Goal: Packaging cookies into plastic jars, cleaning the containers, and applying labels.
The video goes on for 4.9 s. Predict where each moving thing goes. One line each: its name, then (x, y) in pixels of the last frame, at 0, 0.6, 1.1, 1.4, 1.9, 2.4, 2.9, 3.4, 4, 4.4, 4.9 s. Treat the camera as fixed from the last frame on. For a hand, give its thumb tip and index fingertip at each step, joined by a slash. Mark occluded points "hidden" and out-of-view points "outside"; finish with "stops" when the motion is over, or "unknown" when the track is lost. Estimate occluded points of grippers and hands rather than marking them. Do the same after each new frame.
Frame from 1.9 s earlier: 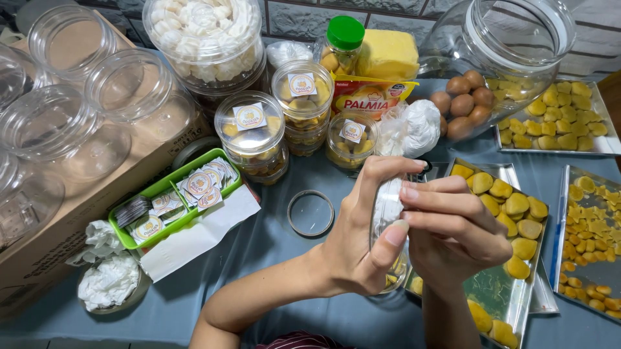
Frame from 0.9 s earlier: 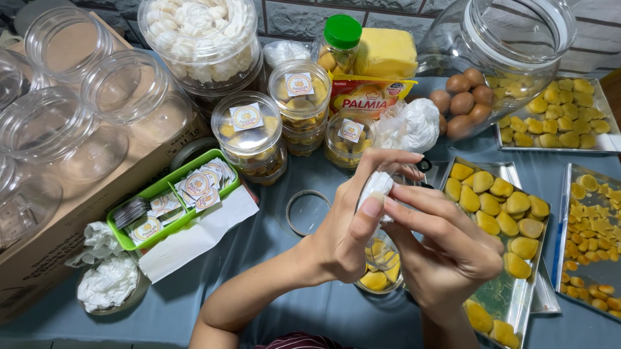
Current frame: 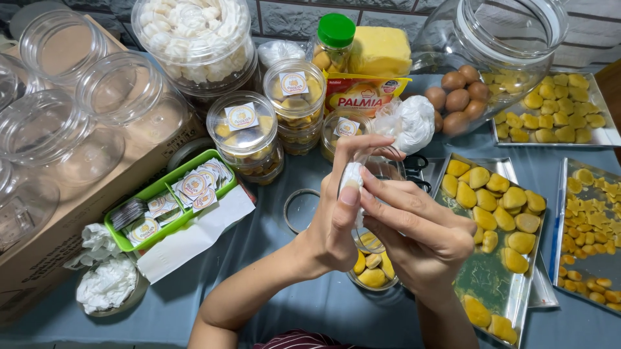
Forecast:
clear plastic jar lid: (374, 199) (381, 208) (379, 205) (373, 197) (371, 194) (387, 197) (381, 214) (369, 214) (360, 200) (326, 173) (330, 175)
crumpled white tissue: (352, 184) (346, 206) (345, 198) (340, 191) (340, 190) (358, 185) (386, 182) (338, 204) (340, 201) (316, 184) (315, 198)
left hand: (351, 186)/(389, 144) (337, 215)/(404, 182) (328, 207)/(400, 169) (297, 205)/(390, 152) (297, 198)/(391, 148) (346, 193)/(394, 156) (373, 264)/(396, 191) (363, 193)/(407, 241) (367, 267)/(396, 210) (324, 214)/(349, 138) (321, 215)/(350, 142)
right hand: (362, 217)/(363, 198) (363, 238)/(347, 224) (364, 233)/(344, 215) (351, 232)/(340, 202) (349, 222)/(340, 211) (362, 220)/(357, 210) (392, 183)/(396, 192) (358, 209)/(351, 204) (344, 200)/(345, 192) (332, 206)/(328, 189) (328, 214)/(327, 197)

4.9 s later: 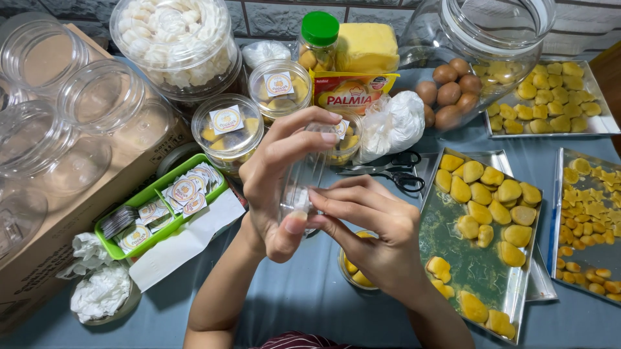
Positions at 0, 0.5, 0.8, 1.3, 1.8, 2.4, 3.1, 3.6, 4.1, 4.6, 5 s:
clear plastic jar lid: (305, 176) (338, 196) (341, 206) (331, 181) (340, 194) (335, 188) (337, 200) (347, 203) (369, 205) (364, 188) (357, 180)
crumpled white tissue: (299, 200) (329, 208) (364, 190) (324, 213) (361, 159) (335, 187) (362, 196) (364, 165) (347, 214) (383, 195) (376, 205)
left hand: (294, 218)/(327, 142) (325, 240)/(367, 172) (331, 243)/(371, 174) (315, 181)/(345, 131) (335, 197)/(365, 142) (317, 185)/(349, 134) (330, 205)/(373, 148) (364, 239)/(383, 165) (399, 264)/(403, 211) (390, 218)/(404, 163) (396, 205)/(398, 150)
right hand: (312, 215)/(311, 198) (335, 218)/(348, 207) (362, 191)/(370, 186) (328, 219)/(326, 203) (364, 170)/(371, 162) (343, 197)/(339, 178) (376, 196)/(376, 182) (374, 199)/(368, 188) (360, 255)/(337, 230) (422, 209)/(383, 170) (392, 211)/(367, 187)

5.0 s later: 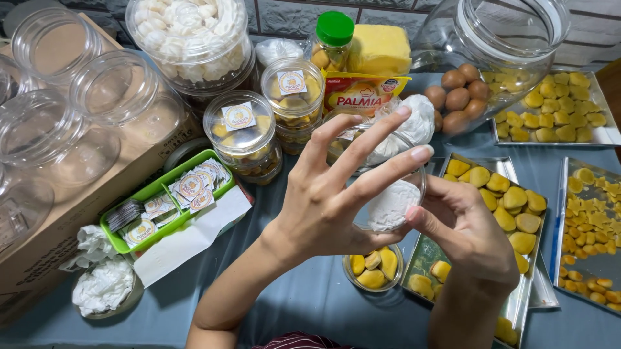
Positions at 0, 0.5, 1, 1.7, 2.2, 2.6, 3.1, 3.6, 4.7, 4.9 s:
clear plastic jar lid: (378, 180) (386, 184) (384, 184) (407, 187) (406, 191) (400, 182) (384, 164) (376, 161) (385, 178) (387, 177)
crumpled white tissue: (393, 206) (407, 214) (411, 212) (458, 199) (454, 207) (449, 208) (450, 172) (432, 170) (449, 193) (449, 196)
left hand: (415, 206)/(423, 151) (428, 216)/(426, 157) (432, 217)/(425, 154) (425, 265)/(366, 152) (421, 276)/(357, 151) (415, 274)/(355, 132) (413, 251)/(345, 120) (411, 244)/(344, 122) (400, 258)/(348, 125) (405, 252)/(348, 124)
right hand: (410, 213)/(383, 187) (418, 222)/(399, 218) (429, 224)/(406, 222) (491, 211)/(453, 213) (490, 221)/(444, 225) (483, 198)/(437, 228) (475, 174)/(455, 148) (408, 215)/(447, 150) (434, 202)/(452, 193) (428, 211)/(452, 192)

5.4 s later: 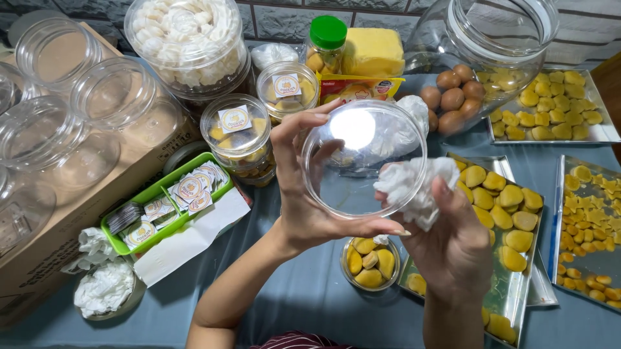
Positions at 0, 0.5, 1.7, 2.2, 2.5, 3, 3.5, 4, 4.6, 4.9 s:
clear plastic jar lid: (364, 159) (375, 164) (344, 142) (347, 143) (357, 156) (360, 171) (349, 168) (305, 151) (386, 188) (445, 192)
crumpled white tissue: (417, 188) (438, 203) (399, 190) (430, 186) (452, 183) (391, 167) (366, 143) (343, 165) (317, 189) (319, 183)
left hand: (393, 231)/(318, 124) (400, 237)/(335, 129) (372, 200)/(297, 106) (381, 198)/(305, 102) (386, 212)/(341, 102) (359, 191)/(368, 106) (343, 159)/(346, 95) (296, 152)/(280, 77) (381, 163)/(394, 125) (382, 196)/(388, 187)
right hand: (442, 183)/(401, 167) (415, 208)/(395, 195) (406, 200)/(393, 194) (393, 223)/(383, 210) (453, 186)/(446, 161) (409, 194)/(387, 157) (373, 154)/(362, 130) (347, 194)/(323, 182) (363, 235)/(377, 154) (411, 234)/(440, 149)

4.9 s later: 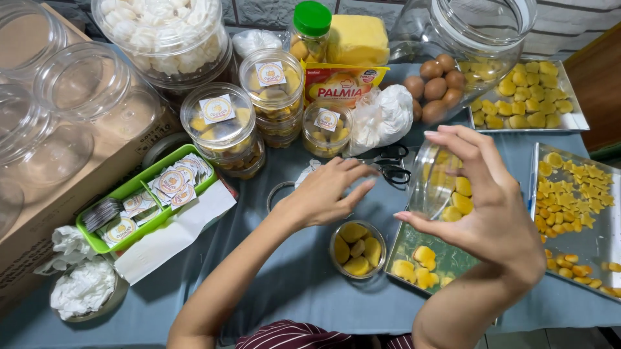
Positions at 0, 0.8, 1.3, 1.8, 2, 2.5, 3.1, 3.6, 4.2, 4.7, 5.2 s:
clear plastic jar lid: (434, 178) (435, 189) (428, 225) (342, 196) (342, 196) (344, 196) (348, 207) stops
crumpled white tissue: (309, 174) (288, 168) stops
small clear jar of yellow cookies: (358, 250) (358, 250) (358, 247) (341, 201) (341, 201) (343, 201) (345, 212) (347, 215) (349, 214) stops
left hand: (372, 185)/(377, 176) (294, 165)/(289, 154) (346, 276)/(362, 209) (345, 226)/(322, 160) (343, 227)/(323, 162) (343, 228)/(325, 166) (349, 238)/(322, 162) (347, 240)/(325, 165) (347, 241)/(331, 170) (345, 238)/(333, 175) (347, 239)/(336, 177)
right hand: (401, 221)/(429, 136) (404, 235)/(422, 143) (402, 263)/(407, 183) (329, 231)/(341, 176) (326, 227)/(339, 178) (319, 212)/(344, 176) (319, 190)/(360, 199) (323, 210)/(350, 171) (324, 224)/(375, 190) (329, 229)/(383, 182) (333, 228)/(376, 174)

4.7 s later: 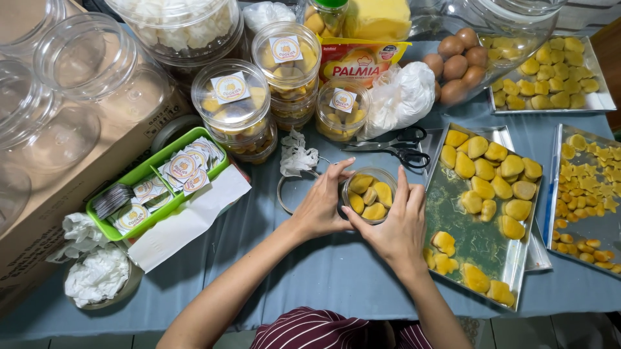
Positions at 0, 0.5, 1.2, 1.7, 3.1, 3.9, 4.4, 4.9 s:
left hand: (362, 225)/(351, 159) (365, 225)/(354, 162) (365, 226)/(354, 164) (366, 227)/(357, 166) (362, 233)/(361, 169) (360, 237)/(354, 159) (353, 232)/(354, 159) (360, 235)/(356, 171)
right hand: (346, 215)/(404, 167) (351, 214)/(396, 159) (337, 203)/(394, 175) (348, 207)/(357, 176) (345, 222)/(371, 173) (361, 237)/(358, 184) (338, 215)/(348, 182) (353, 194)/(354, 179)

